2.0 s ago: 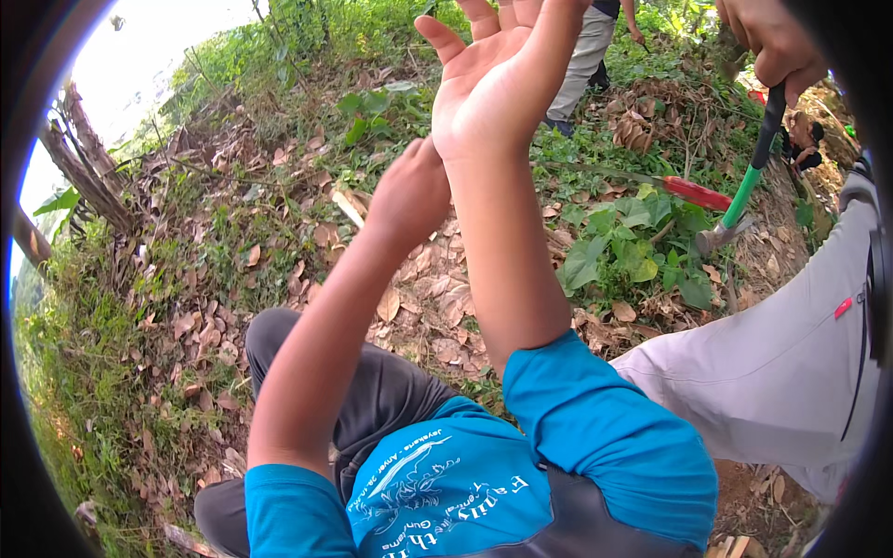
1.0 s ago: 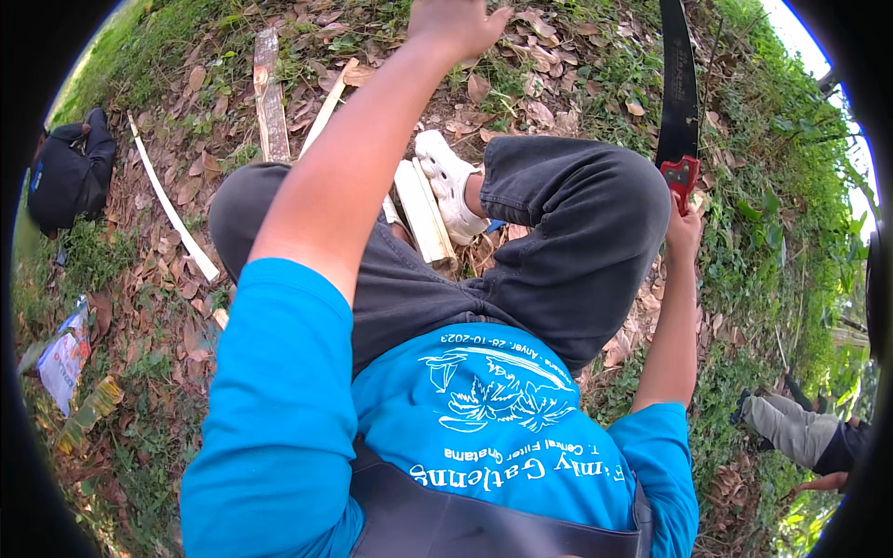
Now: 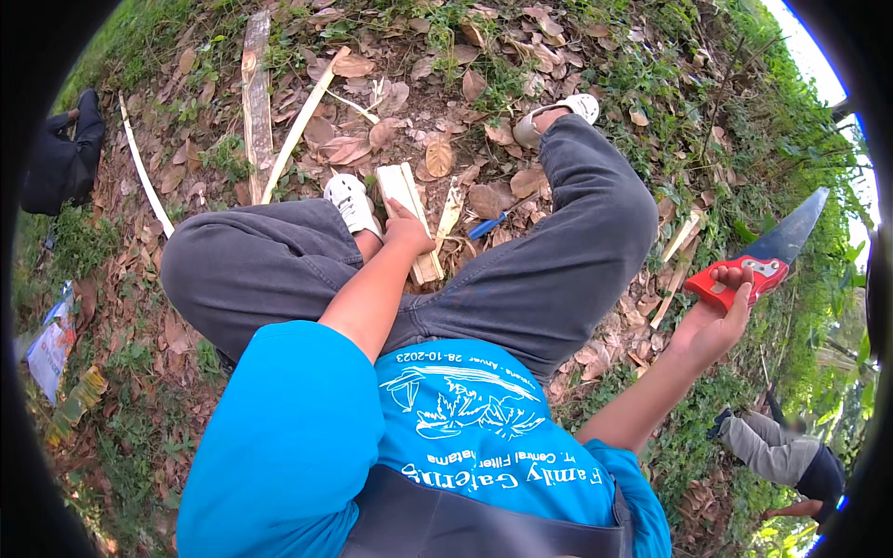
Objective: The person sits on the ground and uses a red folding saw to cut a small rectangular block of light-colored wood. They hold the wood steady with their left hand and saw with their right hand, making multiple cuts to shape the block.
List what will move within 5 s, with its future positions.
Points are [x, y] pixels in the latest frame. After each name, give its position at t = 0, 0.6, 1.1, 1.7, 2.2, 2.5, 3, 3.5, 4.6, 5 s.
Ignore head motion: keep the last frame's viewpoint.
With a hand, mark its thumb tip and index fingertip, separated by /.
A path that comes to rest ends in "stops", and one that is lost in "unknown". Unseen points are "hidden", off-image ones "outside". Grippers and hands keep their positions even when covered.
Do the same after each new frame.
red-handled pruning saw: [776, 247] [592, 95] [551, 105] [455, 103] [379, 158] [371, 151] [375, 139] [364, 131] [250, 162] [340, 154]
light rectangular wood block: [409, 223] [440, 156] [417, 137] [425, 131] [436, 128] [438, 122] [430, 116] [414, 110] [427, 106] [411, 104]
left hand: [432, 247]/[386, 197] [429, 190]/[405, 128] [369, 167]/[355, 116] [381, 138]/[369, 132] [384, 129]/[400, 151] [380, 119]/[395, 144] [361, 112]/[382, 134] [357, 130]/[332, 124] [386, 146]/[357, 118] [382, 154]/[365, 137]
right hand: [748, 289]/[743, 265] [601, 155]/[580, 140] [579, 164]/[553, 153] [533, 160]/[504, 167] [483, 230]/[466, 225] [471, 226]/[458, 223] [428, 191]/[418, 194] [403, 180]/[396, 190] [421, 185]/[411, 192] [401, 192]/[408, 207]

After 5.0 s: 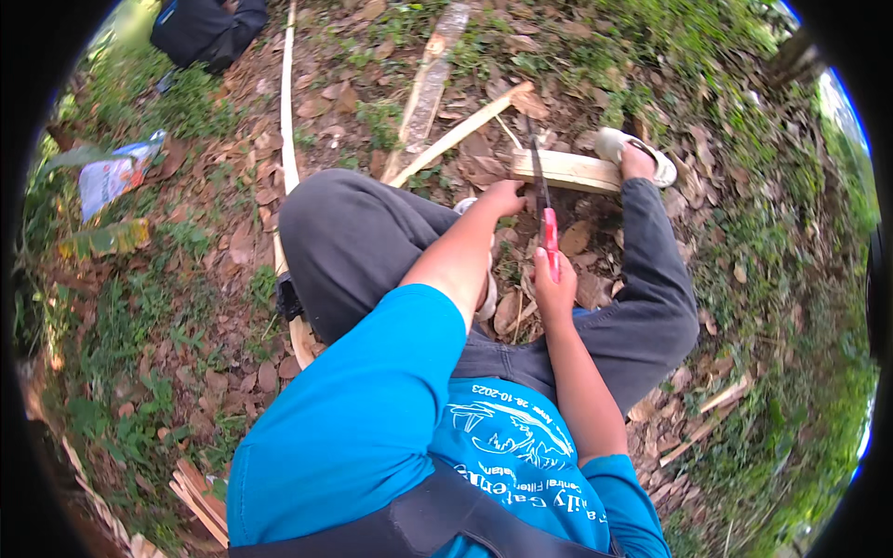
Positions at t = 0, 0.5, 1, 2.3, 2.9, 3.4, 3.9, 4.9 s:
red-handled pruning saw: [543, 199] [553, 200] [558, 206] [564, 230] [563, 226] [567, 224] [554, 219] [545, 205]
light rectangular wood block: [567, 172] [567, 172] [572, 184] [590, 205] [585, 203] [581, 202] stops
left hand: [528, 202]/[520, 178] [520, 202]/[508, 195] [519, 172]/[511, 164] [540, 179]/[526, 181] [533, 178]/[522, 184] [530, 177]/[520, 184] [523, 176]/[523, 186] [521, 162]/[526, 187]
right hand: [539, 248]/[536, 263] [545, 248]/[544, 254] [564, 260]/[556, 269] [588, 282]/[590, 279] [581, 276]/[593, 255] [588, 271]/[597, 250] [566, 263]/[580, 241] [537, 254]/[554, 226]

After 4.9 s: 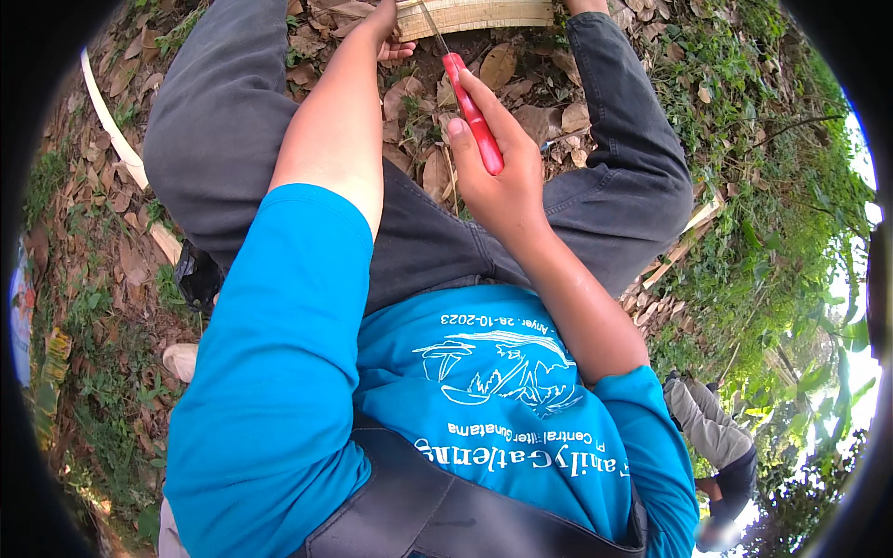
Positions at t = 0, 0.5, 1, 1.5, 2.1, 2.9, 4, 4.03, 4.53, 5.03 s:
red-handled pruning saw: [444, 49] [459, 53] [456, 65] [461, 73] [463, 55] [470, 79] [645, 148] [653, 152] [678, 185] [659, 185]
light rectangular wood block: [477, 13] [479, 15] [478, 16] [482, 19] [475, 14] [479, 12] [483, 13] [489, 15] [477, 60] [487, 37]
left hand: outside/[403, 20] outside/[405, 17] outside/[391, 14] [400, 1]/[390, 15] outside/[409, 14] outside/[412, 18] outside/[402, 13] outside/[399, 5] [493, 34]/outside [452, 66]/[438, 24]
right hand: [454, 124]/[468, 74] [476, 125]/[488, 80] [478, 143]/[490, 97] [484, 156]/[496, 110] [495, 128]/[511, 82] [495, 167]/[509, 117] [667, 261]/[687, 213] [670, 263]/[690, 216] [677, 284]/[696, 242] [664, 297]/[684, 251]

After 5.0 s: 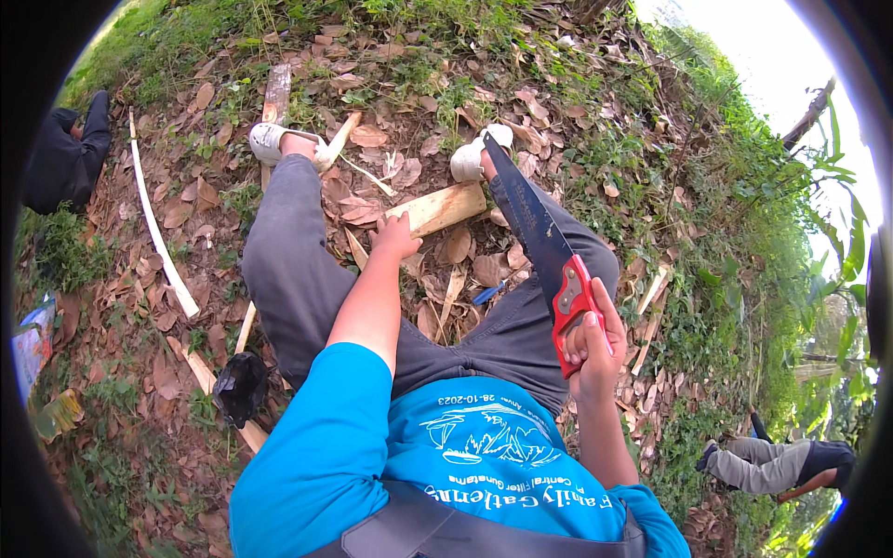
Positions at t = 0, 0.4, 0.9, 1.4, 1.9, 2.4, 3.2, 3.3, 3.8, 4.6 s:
red-handled pruning saw: [548, 248] [524, 240] [508, 236] [496, 195] [516, 194] [506, 199] [503, 204] [503, 204] [504, 206] [516, 204]
light rectangular wood block: [435, 211] [435, 205] [447, 196] [445, 159] [463, 168] [461, 181] [461, 181] [461, 181] [461, 181] [456, 161]
left hand: [421, 242]/[406, 212] [421, 248]/[414, 205] [418, 242]/[409, 193] [391, 188]/[402, 142] [431, 208]/[436, 162] [366, 198]/[328, 153] [362, 192]/[319, 159] [358, 192]/[316, 159] [352, 190]/[315, 159] [401, 182]/[429, 147]
right hand: [588, 313]/[592, 282] [570, 287]/[566, 263] [528, 282]/[524, 265] [500, 250]/[512, 220] [521, 240]/[532, 222] [513, 241]/[525, 224] [514, 241]/[521, 226] [514, 241]/[520, 226] [514, 241]/[521, 227] [512, 248]/[524, 228]

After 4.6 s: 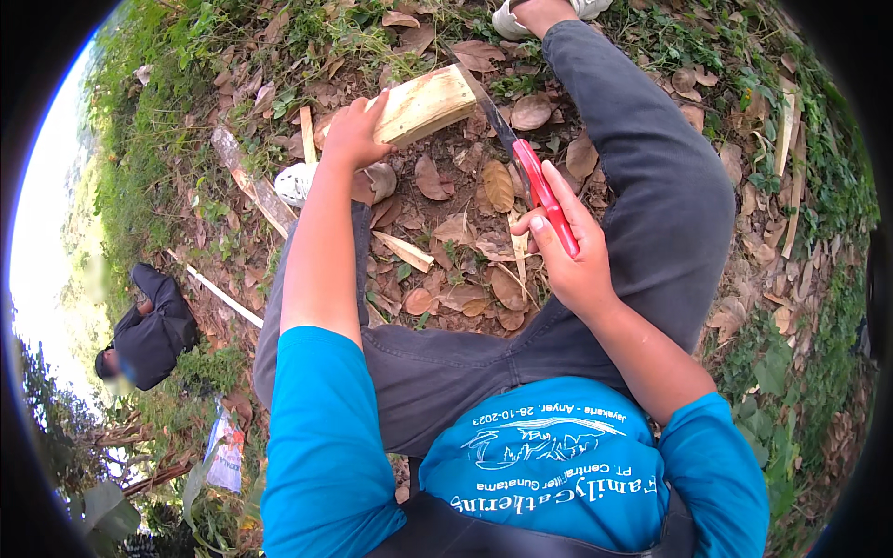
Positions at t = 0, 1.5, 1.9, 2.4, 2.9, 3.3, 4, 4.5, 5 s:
red-handled pruning saw: [508, 135] [452, 170] [443, 144] [439, 152] [443, 162] [457, 184] [457, 183] [431, 147] [439, 159]
light rectangular wood block: [402, 114] [369, 136] [374, 134] [377, 135] [376, 141] [371, 140] [365, 143] stops
left hand: [391, 148]/[386, 90] [399, 161]/[359, 120] stops
right hand: [533, 219]/[544, 163] [484, 232]/[488, 191] [469, 208]/[475, 168] [466, 220]/[469, 181] [472, 229]/[475, 188] [496, 249]/[496, 201] [502, 246]/[501, 205] [465, 195]/[466, 160] [473, 201]/[476, 165]

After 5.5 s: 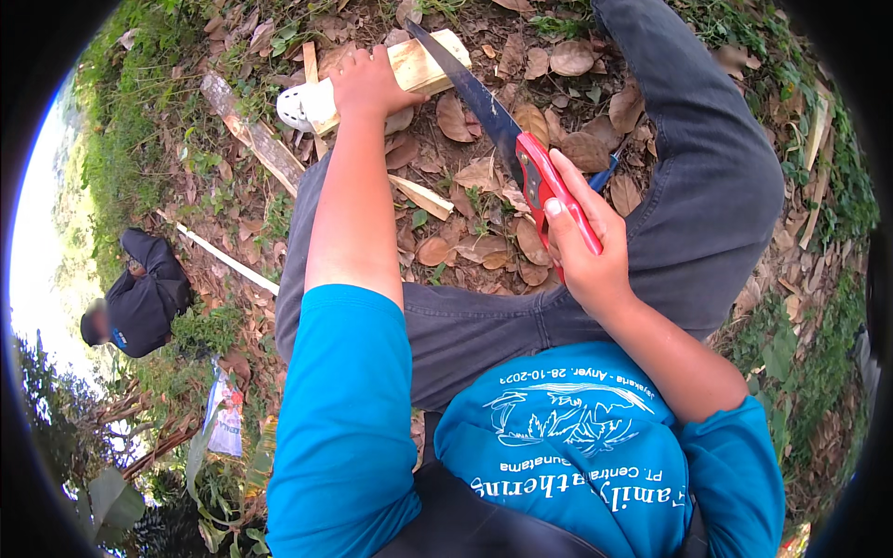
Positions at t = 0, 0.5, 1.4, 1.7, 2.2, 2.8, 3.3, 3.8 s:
red-handled pruning saw: [505, 131] [495, 128] [449, 51] [505, 139] [506, 137] [514, 141] [495, 135] [583, 153]
light rectangular wood block: [389, 77] [389, 77] [384, 74] [388, 80] [388, 80] [390, 78] [386, 82] [405, 51]
left hand: [420, 96]/[378, 54] [420, 96]/[378, 52] [424, 91]/[384, 46] [422, 96]/[380, 53] [422, 96]/[380, 50] [422, 92]/[383, 49] [422, 96]/[384, 51] [454, 69]/[385, 30]
right hand: [544, 198]/[547, 152] [534, 188]/[537, 142] [487, 89]/[489, 61] [541, 193]/[543, 149] [554, 195]/[554, 151] [567, 220]/[571, 163] [556, 226]/[562, 155] [642, 260]/[647, 187]

